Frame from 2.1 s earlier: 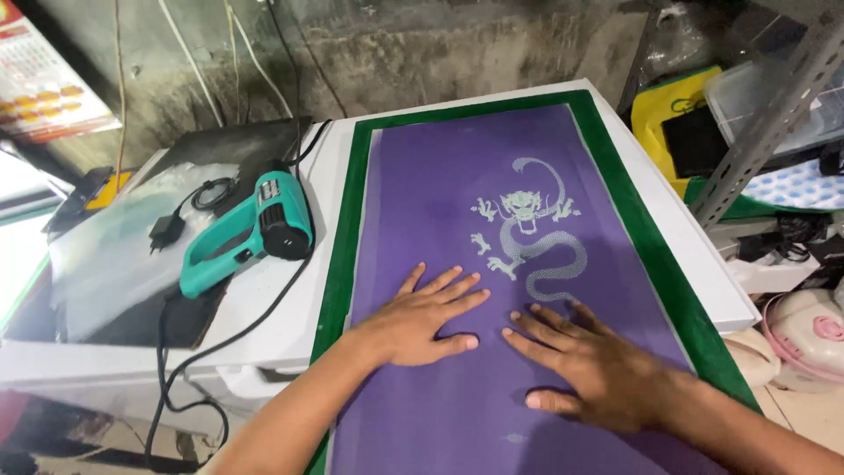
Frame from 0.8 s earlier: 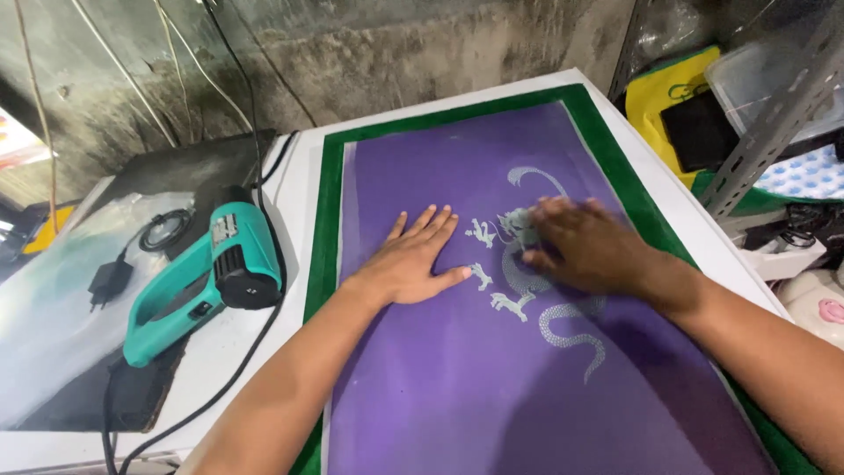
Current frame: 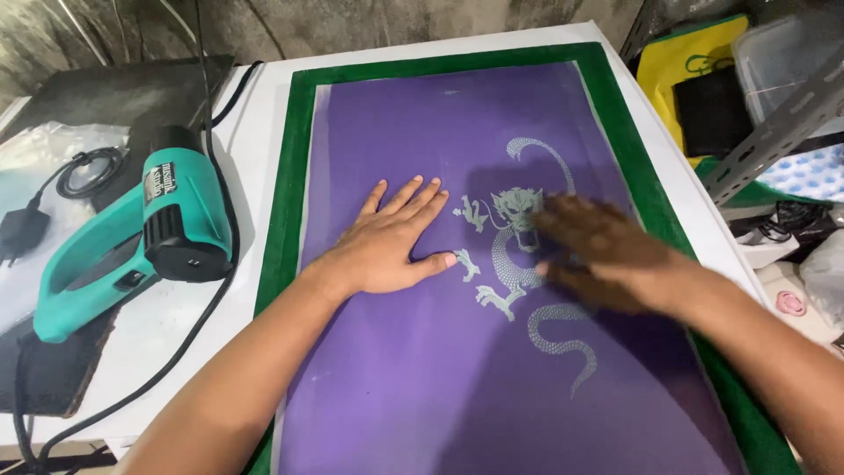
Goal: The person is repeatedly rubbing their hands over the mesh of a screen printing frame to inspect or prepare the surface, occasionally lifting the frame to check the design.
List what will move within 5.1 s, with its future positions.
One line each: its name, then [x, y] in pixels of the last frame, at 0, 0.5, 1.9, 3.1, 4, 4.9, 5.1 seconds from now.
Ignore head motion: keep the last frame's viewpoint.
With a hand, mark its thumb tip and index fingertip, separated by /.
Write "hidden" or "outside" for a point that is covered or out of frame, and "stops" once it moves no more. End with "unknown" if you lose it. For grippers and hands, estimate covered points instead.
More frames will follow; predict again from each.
left hand: [454, 257]/[446, 192] [453, 260]/[447, 194] [453, 266]/[446, 195] [496, 371]/[497, 302] [497, 375]/[483, 298] [492, 324]/[458, 252] [505, 357]/[512, 299]
right hand: [540, 271]/[528, 212] [569, 237]/[551, 186] [572, 336]/[524, 307] [574, 337]/[523, 308] [570, 333]/[523, 301] stops

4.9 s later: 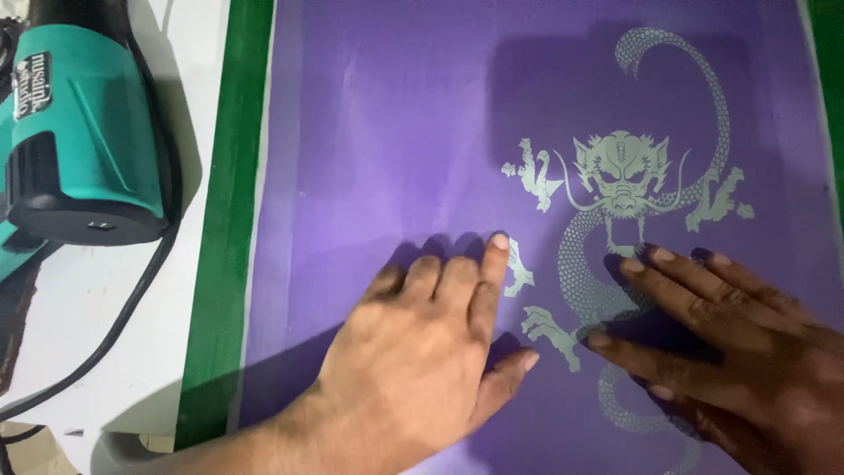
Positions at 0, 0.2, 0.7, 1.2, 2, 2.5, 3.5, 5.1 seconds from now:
wooden screen printing frame with purple dragon mesh: [514, 267] [514, 267] [514, 267] [514, 267] [514, 267] [514, 267] [497, 262] hidden
left hand: [538, 362]/[497, 239] [558, 454]/[576, 329] outside/[570, 336] outside/[620, 393] outside outside/[313, 364] outside outside
right hand: [659, 387]/[593, 335] [656, 378]/[596, 333] [659, 377]/[598, 334] [654, 397]/[586, 337] outside/[539, 405] outside outside unknown

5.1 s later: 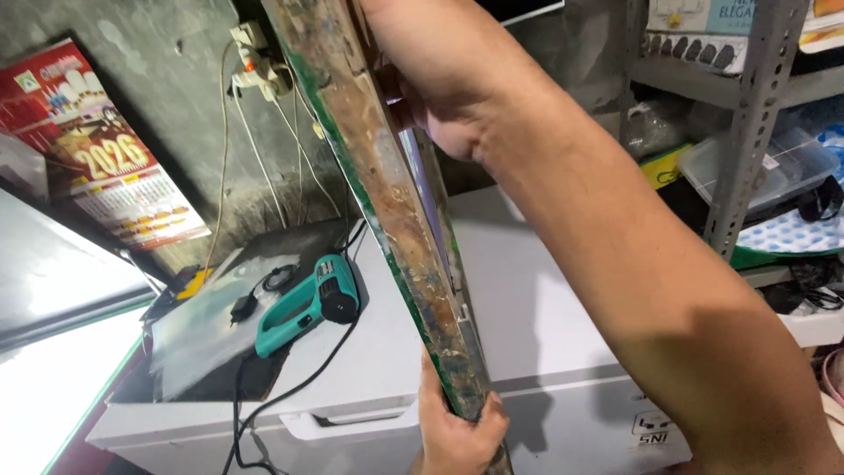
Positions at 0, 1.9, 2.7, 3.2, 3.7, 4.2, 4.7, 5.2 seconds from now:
wooden screen printing frame with purple dragon mesh: [411, 231] [375, 269] [510, 236] [490, 266] [480, 284] [473, 285] stops
left hand: [494, 393]/[422, 353] [222, 112]/[260, 126] [353, 325]/[364, 327] [362, 322]/[373, 321] [380, 340]/[361, 358] [373, 342]/[351, 337] [371, 337]/[350, 331] [371, 345]/[358, 342]
right hand: outside/[342, 43] [497, 384]/[497, 405] [727, 321]/[733, 325] [677, 334]/[684, 337] [644, 334]/[675, 353] [649, 334]/[658, 347] [629, 334]/[641, 338] [630, 331]/[667, 340]

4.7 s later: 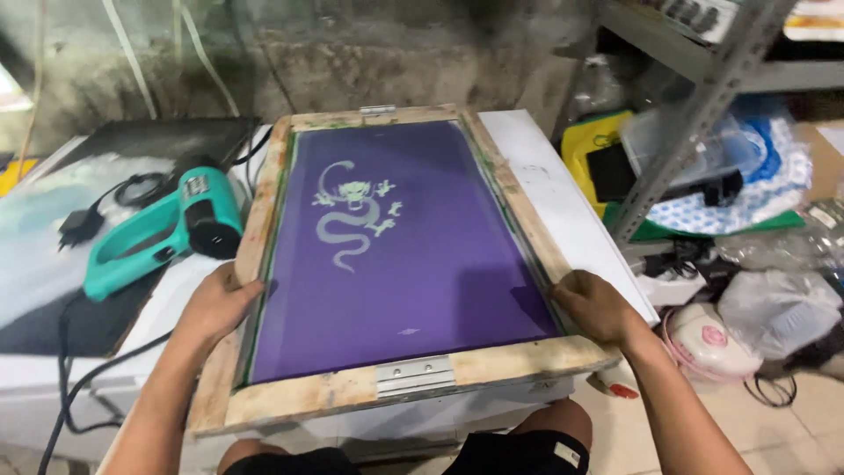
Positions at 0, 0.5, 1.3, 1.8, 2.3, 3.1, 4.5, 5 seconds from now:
left hand: [267, 275]/[239, 264] [266, 284]/[250, 278] [304, 303]/[293, 261] [355, 332]/[357, 297] [340, 294]/[342, 253] [340, 310]/[338, 257] [342, 301]/[341, 268] [338, 299]/[337, 264]
right hand: [548, 293]/[555, 295] [550, 291]/[580, 301] [523, 287]/[549, 247] [505, 374]/[474, 331] [463, 350]/[431, 332] [380, 304]/[351, 255] [360, 303]/[342, 250] [357, 290]/[345, 247]

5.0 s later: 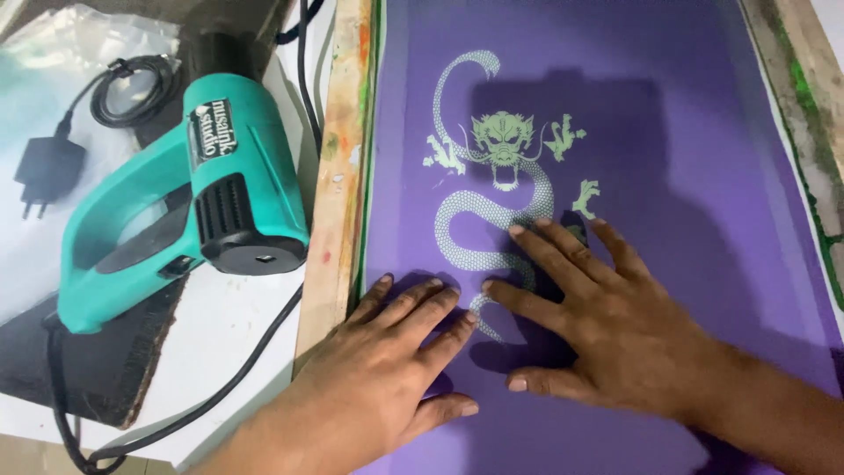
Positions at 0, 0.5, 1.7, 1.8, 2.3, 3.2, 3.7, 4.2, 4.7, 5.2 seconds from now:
left hand: [475, 409]/[469, 315] [469, 406]/[465, 315] [463, 400]/[476, 310] [463, 401]/[475, 312] [463, 402]/[474, 313] [460, 405]/[473, 314] [463, 411]/[470, 313] [459, 426]/[471, 314] [543, 306]/[530, 224] [513, 112]/[453, 64]
right hand: [509, 392]/[487, 289] [514, 360]/[493, 266] [554, 380]/[532, 282] [559, 359]/[547, 256] [562, 341]/[554, 246] [569, 333]/[558, 243] [542, 303]/[519, 218] [539, 252]/[529, 166] [569, 287]/[553, 213] [646, 436]/[625, 383]

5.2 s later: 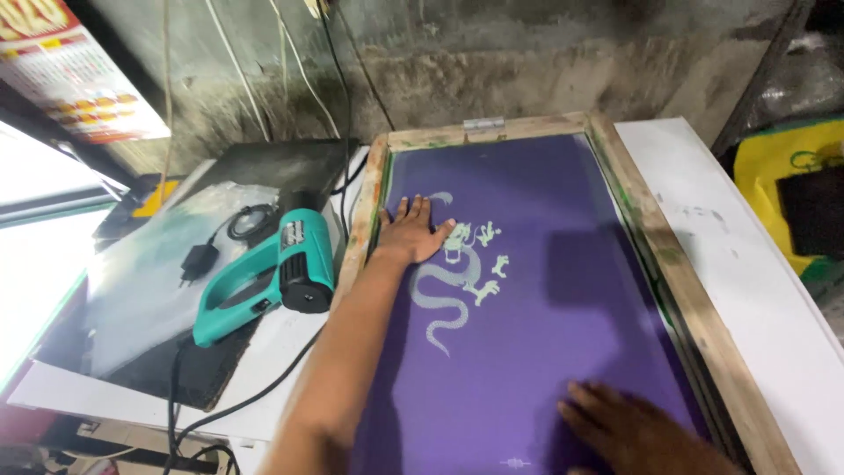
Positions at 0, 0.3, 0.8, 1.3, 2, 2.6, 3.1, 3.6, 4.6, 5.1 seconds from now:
left hand: [453, 219]/[425, 199] [502, 236]/[480, 207] [492, 227]/[463, 205] [515, 243]/[495, 217] [480, 241]/[458, 215] [518, 242]/[498, 259] [454, 222]/[418, 203] [521, 232]/[508, 207] [498, 184]/[474, 170] [533, 203]/[508, 179]
right hand: [589, 459]/[563, 408] [548, 462]/[541, 440] outside/[575, 416] [608, 405]/[595, 341] [580, 403]/[566, 341] [585, 410]/[567, 346] [590, 406]/[567, 339] [590, 408]/[568, 342] [591, 416]/[574, 348] [595, 417]/[577, 353]

